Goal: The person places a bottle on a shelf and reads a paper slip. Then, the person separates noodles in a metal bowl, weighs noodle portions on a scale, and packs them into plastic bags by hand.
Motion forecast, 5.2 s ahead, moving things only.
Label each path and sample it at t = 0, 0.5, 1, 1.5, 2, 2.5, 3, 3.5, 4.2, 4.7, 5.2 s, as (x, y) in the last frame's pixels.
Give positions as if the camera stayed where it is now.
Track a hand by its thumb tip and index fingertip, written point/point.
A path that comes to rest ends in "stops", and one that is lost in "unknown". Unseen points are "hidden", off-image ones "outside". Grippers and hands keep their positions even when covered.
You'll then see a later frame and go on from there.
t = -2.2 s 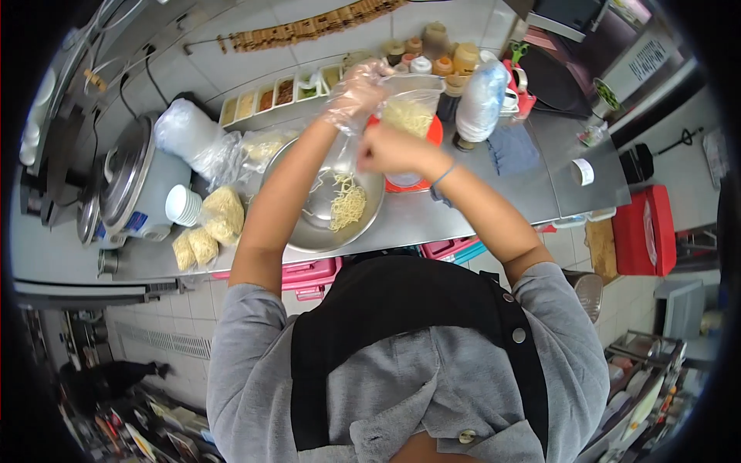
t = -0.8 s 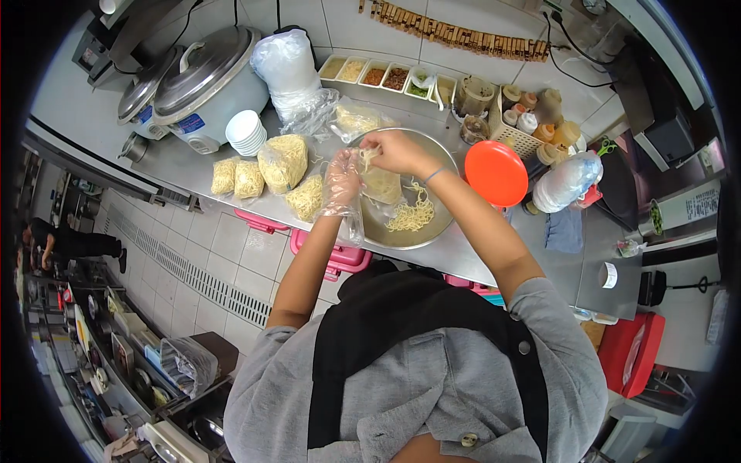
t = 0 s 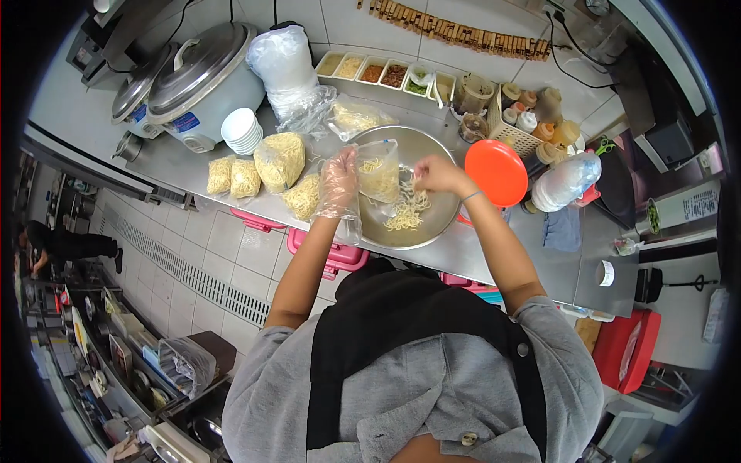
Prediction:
small clear bag of noodles: (377, 174) (377, 176) (408, 148) (510, 165) stops
pinch of loose noodle strands: hidden hidden hidden hidden hidden hidden hidden hidden (412, 191) (548, 119) hidden
left hand: (352, 151)/(354, 150) (351, 152)/(352, 152) (392, 96)/(394, 98) (513, 120)/(511, 122) (515, 136)/(506, 123) (512, 124)/(509, 103) (521, 131)/(510, 106) (514, 135)/(505, 114) (512, 134)/(505, 112) (526, 115)/(510, 104) (526, 126)/(514, 104)
right hand: (415, 186)/(418, 179) (365, 151)/(368, 138) (436, 144)/(439, 138) (534, 165)/(536, 156) (535, 172)/(536, 156) (538, 178)/(542, 169) (541, 178)/(541, 157) (470, 198)/(470, 193) (415, 188)/(419, 185) (560, 121)/(558, 113) (551, 145)/(552, 139)

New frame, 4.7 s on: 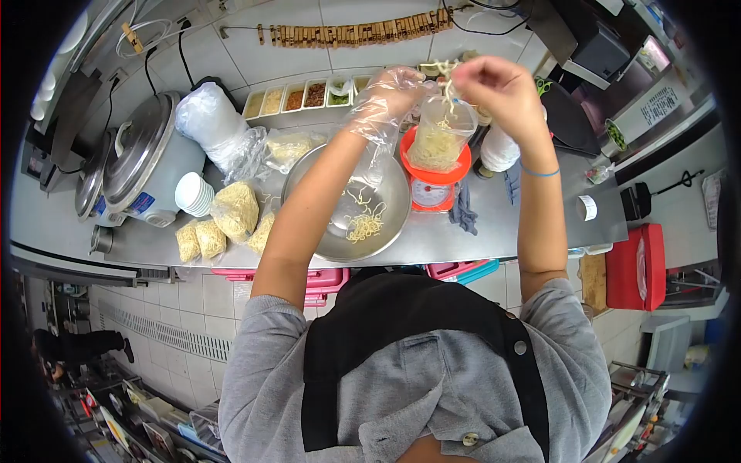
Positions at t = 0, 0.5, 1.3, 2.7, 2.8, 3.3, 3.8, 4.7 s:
small clear bag of noodles: (438, 141) (439, 142) (471, 203) (444, 237) (447, 237) (495, 215) (520, 215) (507, 205)
left hand: (435, 87)/(419, 82) (440, 97)/(422, 81) (458, 183)/(460, 176) (437, 223)/(439, 223) (440, 220)/(444, 223) (443, 211)/(440, 184) (323, 163)/(304, 144) (281, 96)/(285, 95)
right hand: (458, 80)/(454, 73) (469, 106)/(469, 99) (494, 220)/(500, 217) (447, 237)/(447, 224) (456, 223)/(457, 217) (513, 207)/(495, 205) (536, 216)/(546, 227) (448, 212)/(460, 206)

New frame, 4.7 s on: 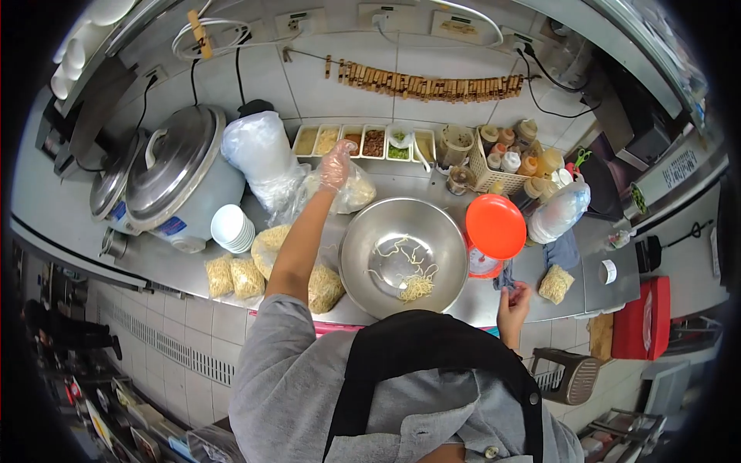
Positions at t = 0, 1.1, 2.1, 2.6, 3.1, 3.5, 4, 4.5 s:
small clear bag of noodles: (556, 284) (577, 287) (320, 224) stops
large knotted bag of noodles: (351, 189) (396, 274) (399, 279) (394, 277) (394, 278) (399, 283) (408, 270) (421, 287)
clear outer plastic bag: (348, 185) (392, 274) (395, 278) (394, 277) (392, 277) (397, 281) (409, 267) (419, 280)
left hand: (348, 143)/(351, 142) (371, 272)/(364, 253) (334, 284)/(310, 262) (390, 285)/(397, 259) (395, 272)/(396, 253) (395, 274)/(391, 248) (381, 272)/(382, 248) (418, 267)/(417, 241)
right hand: (503, 286)/(514, 281) (567, 281)/(577, 282) (318, 222)/(307, 192) (400, 277)/(397, 270) (399, 260)/(393, 262) (394, 266)/(394, 272) (434, 260)/(442, 255) (413, 273)/(414, 270)

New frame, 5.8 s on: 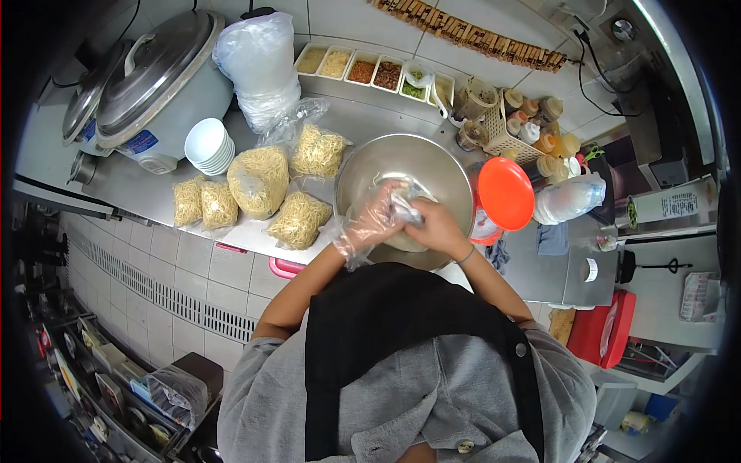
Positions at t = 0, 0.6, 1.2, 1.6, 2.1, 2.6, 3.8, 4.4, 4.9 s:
large knotted bag of noodles: (404, 226) (408, 214) (389, 202) (388, 194) (389, 192) (375, 179) (384, 179) stops
clear outer plastic bag: (403, 212) (410, 209) (406, 198) (410, 190) (419, 180) (414, 167) (326, 113) (347, 109) (347, 109)
left hand: (403, 214)/(402, 182) (393, 209)/(398, 182) (399, 240)/(413, 204) (421, 243)/(420, 192) (418, 224)/(410, 171) (358, 158)/(347, 119) (321, 180)/(314, 150) (392, 192)/(388, 137) (386, 190)/(378, 133)
right hand: (410, 219)/(410, 199) (427, 230)/(429, 210) (412, 208)/(454, 178) (428, 190)/(426, 192) (442, 175)/(438, 187) (434, 140)/(428, 155) (364, 112)/(377, 104) (394, 192)/(407, 135) (396, 174)/(412, 161)

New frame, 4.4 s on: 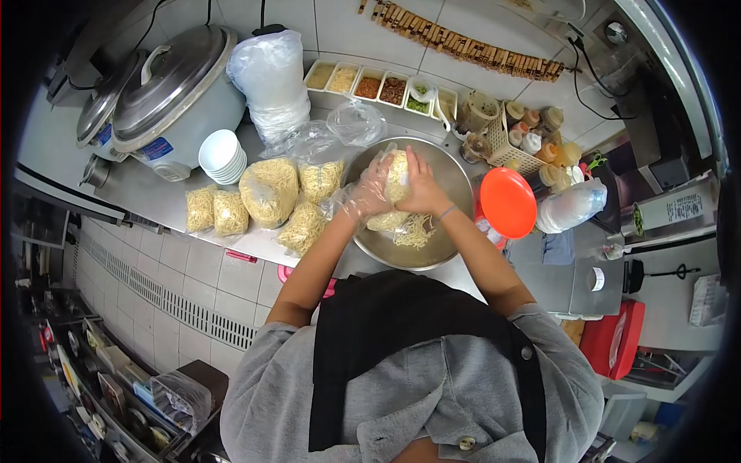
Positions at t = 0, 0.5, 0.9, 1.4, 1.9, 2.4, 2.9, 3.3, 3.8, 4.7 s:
left hand: (397, 203)/(392, 149) (391, 200)/(383, 146) (392, 202)/(381, 147) (395, 196)/(372, 145) (394, 205)/(381, 152) (393, 204)/(386, 153) (393, 187)/(388, 158) (387, 164)/(371, 140) (379, 160)/(369, 146) (384, 171)/(374, 147)
right hand: (399, 202)/(411, 148) (401, 186)/(416, 173) (402, 186)/(413, 174) (399, 179)/(399, 167) (395, 181)/(395, 156) (395, 179)/(403, 168) (401, 179)/(405, 174) (392, 176)/(395, 172) (385, 197)/(386, 191) (385, 190)/(393, 188)

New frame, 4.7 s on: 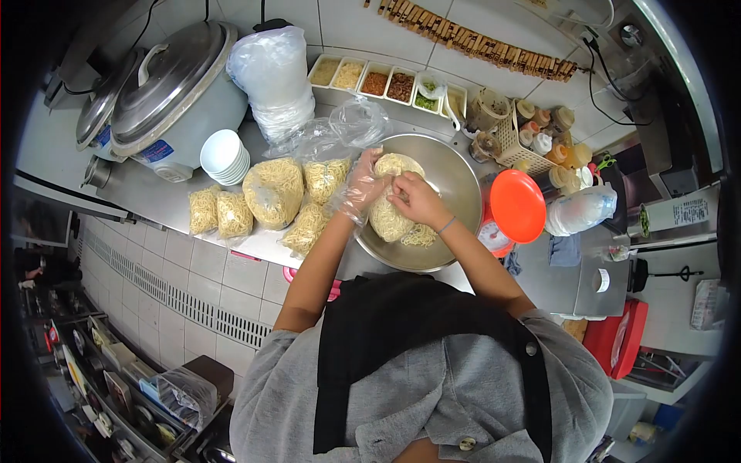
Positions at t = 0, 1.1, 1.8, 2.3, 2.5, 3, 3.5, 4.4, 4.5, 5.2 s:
large knotted bag of noodles: (394, 198) (393, 196) (395, 197) (391, 195) (390, 194) (395, 197) (398, 201) (398, 203) (399, 202) (396, 216)
left hand: (392, 172)/(381, 147) (392, 170)/(378, 148) (391, 171)/(379, 150) (388, 167)/(376, 151) (389, 167)/(376, 150) (393, 171)/(380, 150) (396, 174)/(381, 151) (396, 176)/(383, 154) (395, 174)/(382, 153) (413, 200)/(397, 157)
right hand: (393, 193)/(401, 191) (397, 184)/(398, 185) (394, 195)/(405, 197) (391, 189)/(392, 179) (392, 183)/(393, 178) (393, 196)/(403, 193) (394, 204)/(409, 204) (396, 220)/(404, 212) (397, 222)/(403, 211) (399, 228)/(403, 217)

